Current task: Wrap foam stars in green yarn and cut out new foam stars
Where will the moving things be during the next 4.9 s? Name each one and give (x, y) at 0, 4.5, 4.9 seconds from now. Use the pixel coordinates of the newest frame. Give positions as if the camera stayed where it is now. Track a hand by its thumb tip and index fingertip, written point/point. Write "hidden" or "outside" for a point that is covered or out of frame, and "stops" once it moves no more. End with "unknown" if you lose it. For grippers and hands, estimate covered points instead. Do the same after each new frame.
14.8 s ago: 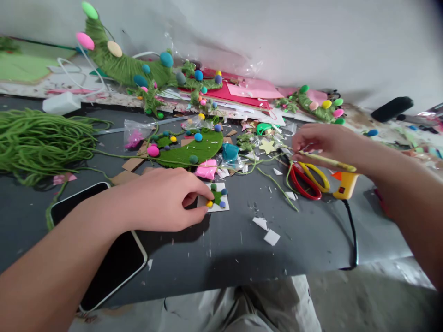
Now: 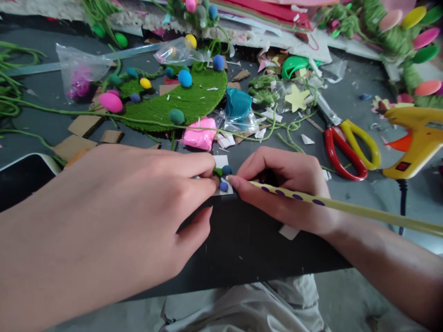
yellow pencil with purple dots: (346, 207) (307, 287) (297, 292)
right hand: (229, 199)/(242, 188) (230, 218)/(233, 232) (230, 219)/(243, 236)

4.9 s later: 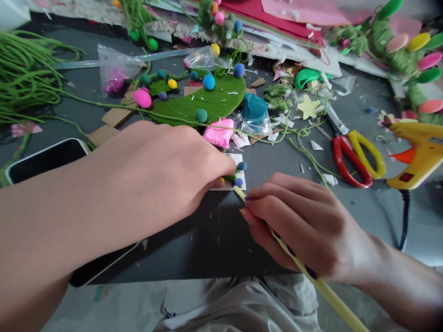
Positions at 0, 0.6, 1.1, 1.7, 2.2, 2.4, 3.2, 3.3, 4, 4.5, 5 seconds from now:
yellow pencil with purple dots: (309, 275) (304, 274) (378, 184) (371, 99) (339, 118) (341, 123) (335, 115) (335, 119) (326, 130) (325, 136) (322, 104)
right hand: (247, 210)/(257, 227) (250, 212)/(256, 224) (349, 159)/(329, 162) (238, 140)/(243, 145) (232, 156)/(239, 156) (227, 160)/(235, 161) (225, 155)/(232, 163) (223, 158)/(231, 165) (224, 156)/(231, 166) (225, 159)/(229, 167) (230, 144)/(238, 161)

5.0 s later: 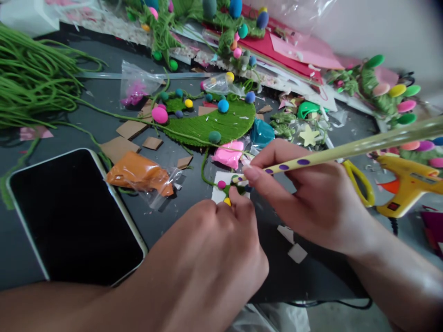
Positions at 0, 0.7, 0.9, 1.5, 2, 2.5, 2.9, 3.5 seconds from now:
yellow pencil with purple dots: (336, 154) (334, 180) (337, 172) (335, 183) (333, 163) (332, 160) (329, 144) (322, 98)
left hand: (221, 240)/(225, 241) (229, 235)/(229, 234) (228, 235)/(229, 231) (234, 235)/(235, 226) (233, 236)/(226, 234) (239, 240)/(228, 234) (241, 239)/(232, 231) (237, 238)/(228, 233)
right hand: (248, 173)/(252, 188) (235, 201)/(239, 204) (235, 198)/(239, 203) (232, 199)/(239, 206) (231, 197)/(239, 206) (236, 189)/(240, 194) (220, 197)/(227, 200) (217, 183)/(227, 196)

